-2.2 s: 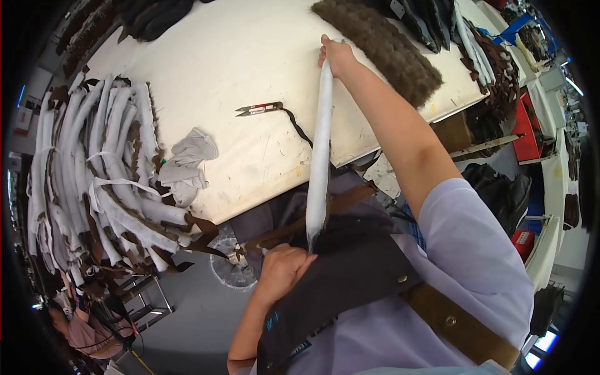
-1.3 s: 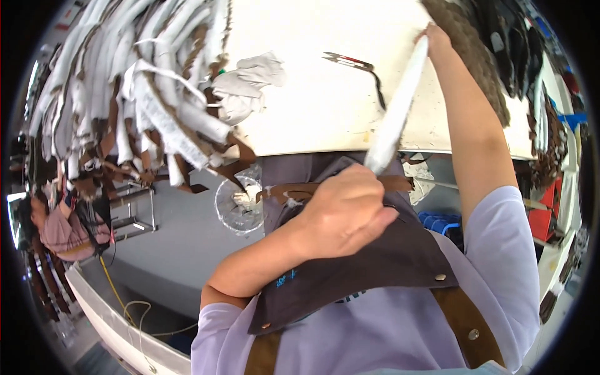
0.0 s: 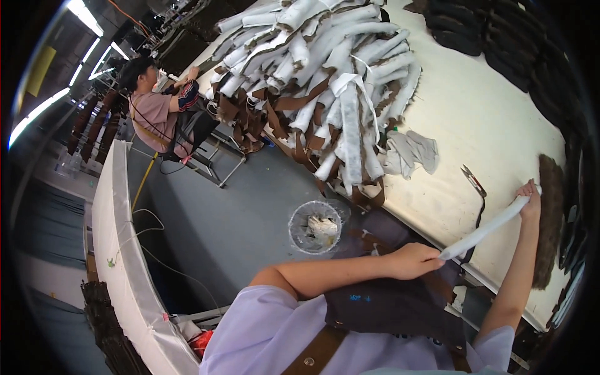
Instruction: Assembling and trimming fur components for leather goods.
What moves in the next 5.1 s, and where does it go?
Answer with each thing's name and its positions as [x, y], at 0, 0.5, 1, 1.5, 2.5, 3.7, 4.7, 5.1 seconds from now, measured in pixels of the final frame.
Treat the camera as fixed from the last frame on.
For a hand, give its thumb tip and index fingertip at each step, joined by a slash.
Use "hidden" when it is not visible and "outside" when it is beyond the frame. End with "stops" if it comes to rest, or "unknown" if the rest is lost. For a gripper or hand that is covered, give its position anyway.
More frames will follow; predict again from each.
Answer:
fur strip with white lining: [487, 228] [486, 216] [463, 224] [496, 223] [490, 203] [448, 211] [438, 229] [441, 248]
left hand: [442, 261]/[429, 266] [423, 270]/[404, 271] [441, 268]/[425, 266] [435, 263]/[418, 268] [449, 228]/[434, 225] [328, 254]/[345, 249] [448, 181]/[443, 178] [453, 187]/[446, 179]
right hand: [529, 173]/[525, 176] [529, 161]/[523, 163] [496, 183]/[491, 181] [516, 179]/[515, 176] [514, 177]/[509, 180] [501, 181]/[495, 179] [443, 226]/[436, 243] [449, 255]/[425, 265]

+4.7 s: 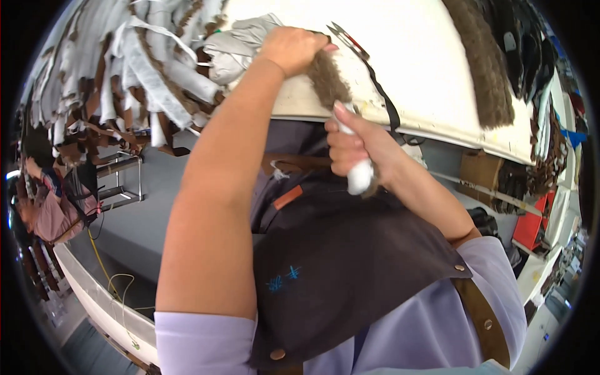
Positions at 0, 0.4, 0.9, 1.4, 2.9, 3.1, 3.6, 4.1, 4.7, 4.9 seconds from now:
fur strip with white lining: [339, 108] [356, 128] [364, 135] [370, 142] [366, 105] [351, 122] [373, 108] [345, 122] [347, 114] [339, 114]
brown ribbon: hidden hidden hidden hidden [296, 98] [307, 83] [342, 92] [301, 79] [282, 91] [272, 95]
left hand: [327, 47]/[319, 47] [336, 50]/[321, 46] [332, 47]/[316, 44] [339, 57]/[323, 52] [237, 125]/[234, 104] [267, 114]/[258, 85] [331, 80]/[347, 116] [303, 96]/[327, 120] [321, 124]/[320, 129] [307, 121]/[305, 130]
right hand: [339, 102]/[340, 127] [369, 134]/[344, 160] [396, 200]/[391, 217] [405, 221]/[408, 227] [362, 113]/[357, 105] [359, 132]/[349, 105] [381, 115]/[362, 104] [338, 99]/[316, 141] [355, 46]/[359, 40] [353, 50]/[349, 51]

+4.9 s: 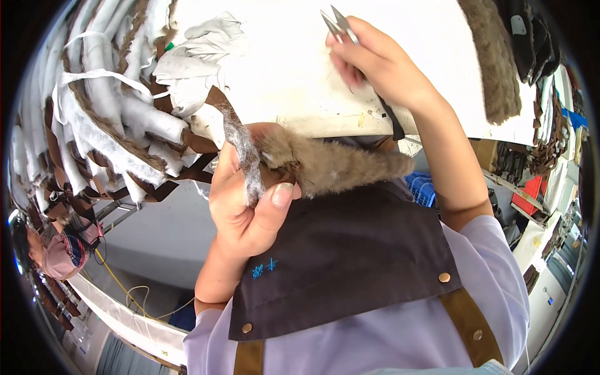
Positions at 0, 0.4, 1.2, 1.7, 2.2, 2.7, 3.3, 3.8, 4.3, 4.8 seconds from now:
fur strip with white lining: [333, 165] [313, 142] [306, 111] [305, 110] [335, 161] [323, 153] [318, 164] [304, 154] [309, 157] [305, 156]
red-handled thread snips: [345, 37] [344, 173] [343, 115] [343, 121] [357, 97] [356, 107] [366, 103] [327, 201] [325, 203] [323, 197]
brown ribbon: [244, 150] [245, 134] [199, 73] [226, 67] [229, 81] [245, 78] [248, 82] [254, 80] [255, 84] [253, 86]
left hand: [294, 186]/[292, 186] [285, 177]/[287, 173] [297, 149]/[265, 128] [285, 134]/[276, 127] [282, 148]/[290, 144] [296, 153]/[289, 152] [259, 163]/[281, 144] [266, 200]/[276, 167] [281, 209]/[286, 178] [282, 213]/[287, 180]
right hand: [344, 50]/[338, 50] [366, 150]/[343, 207] [301, 137]/[326, 124] [307, 132]/[330, 120] [322, 136]/[347, 130] [319, 139]/[334, 136] [345, 111]/[333, 127] [337, 172]/[345, 234] [340, 181]/[351, 236] [338, 177]/[349, 232]

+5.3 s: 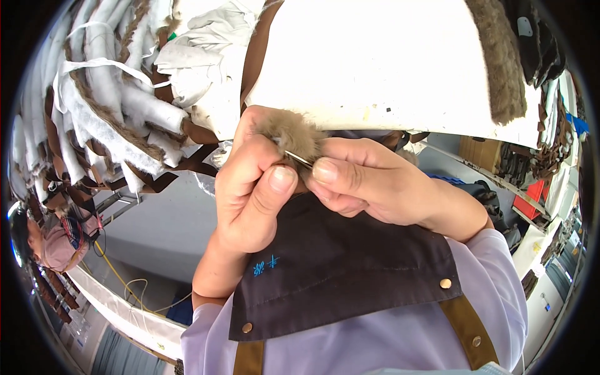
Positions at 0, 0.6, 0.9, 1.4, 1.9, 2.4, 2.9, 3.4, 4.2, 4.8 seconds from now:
fur strip with white lining: [292, 136] [332, 156] [308, 122] [321, 138] [294, 145] [288, 145] [284, 130] [308, 128] [318, 144] [285, 144]
red-handled thread snips: [307, 165] [355, 83] [346, 93] [341, 197] [332, 198] [326, 196] [301, 164] [320, 100] [348, 101] [358, 188]
brown ribbon: [251, 70] [252, 61] [258, 72] [250, 80] [252, 80] [252, 78] [261, 71] [262, 57] [264, 75] [266, 72]
left hand: [280, 183]/[292, 162] [266, 164]/[281, 169] [251, 140]/[283, 115] [231, 164]/[281, 124] [224, 188]/[278, 143] [218, 197]/[273, 141] [252, 173]/[290, 160] [274, 153]/[292, 162] [295, 155]/[302, 164] [275, 168]/[293, 125]
right hand: [321, 159]/[337, 198] [295, 171]/[334, 129] [295, 126]/[337, 108] [360, 171]/[342, 234] [340, 157]/[341, 233] [332, 165]/[343, 228] [315, 154]/[325, 204] [297, 186]/[319, 110] [318, 144]/[332, 125] [388, 141]/[356, 206]

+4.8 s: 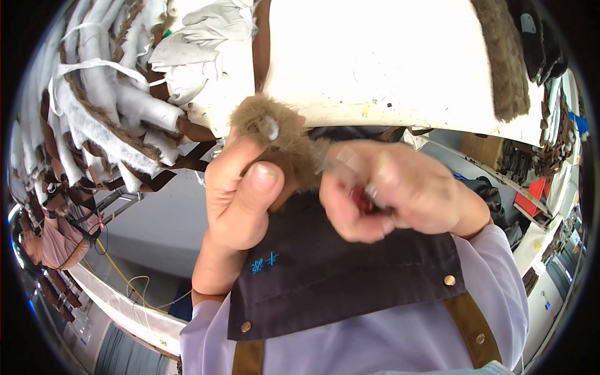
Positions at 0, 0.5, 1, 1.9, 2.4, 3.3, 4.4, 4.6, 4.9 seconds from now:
fur strip with white lining: [281, 141] [314, 135] [314, 139] [327, 119] [303, 113] [544, 50] hidden hidden hidden
red-handled thread snips: [358, 187] [328, 189] [301, 173] [393, 19] stops
brown ribbon: [261, 66] [262, 69] [268, 70] [274, 92] [240, 68] [251, 83] [331, 153] [330, 149] [330, 149]
left hand: [270, 167]/[291, 120] [258, 187]/[293, 129] [271, 171]/[308, 131] [111, 124]/[141, 97] [165, 85]/[171, 75] [204, 106]/[193, 97] [255, 186]/[249, 163] [265, 217]/[259, 191] unknown
right hand: [390, 139]/[356, 207] [343, 150]/[354, 225] [322, 167]/[332, 206] [323, 147]/[311, 113] [369, 160]/[366, 133] [511, 64]/[520, 59] [418, 138]/[423, 133] [483, 110]/[488, 109] [518, 62]/[526, 57]

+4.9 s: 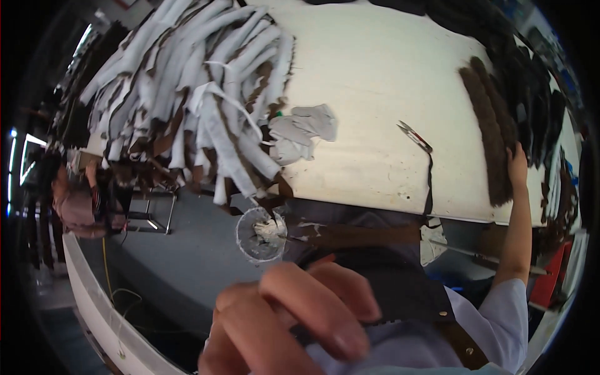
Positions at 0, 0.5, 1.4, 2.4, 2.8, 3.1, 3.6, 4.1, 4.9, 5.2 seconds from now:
red-handled thread snips: [415, 137] [415, 137] [415, 137] [415, 137] [415, 137] [406, 135] [412, 138] [367, 214] [401, 221] [399, 217]
fur strip with white lining: hidden hidden [197, 41] [328, 144] [339, 160] [325, 180] [328, 194] [348, 177] [383, 166] [387, 164]
left hand: outside [160, 334]/[189, 303] [200, 58]/[186, 56] [305, 122]/[314, 101] [337, 178]/[359, 181] [318, 178]/[346, 177] [322, 183]/[337, 188] [350, 167]/[352, 168] [381, 140]/[396, 143] [379, 138]/[398, 147]
right hand: [510, 148]/[517, 141] [484, 159]/[486, 155] [405, 172]/[414, 179] [371, 212]/[358, 210] [344, 210]/[340, 219] [402, 154]/[409, 138] [407, 147]/[404, 143] [378, 214]/[366, 218] [398, 225]/[404, 207] [399, 219]/[406, 205]

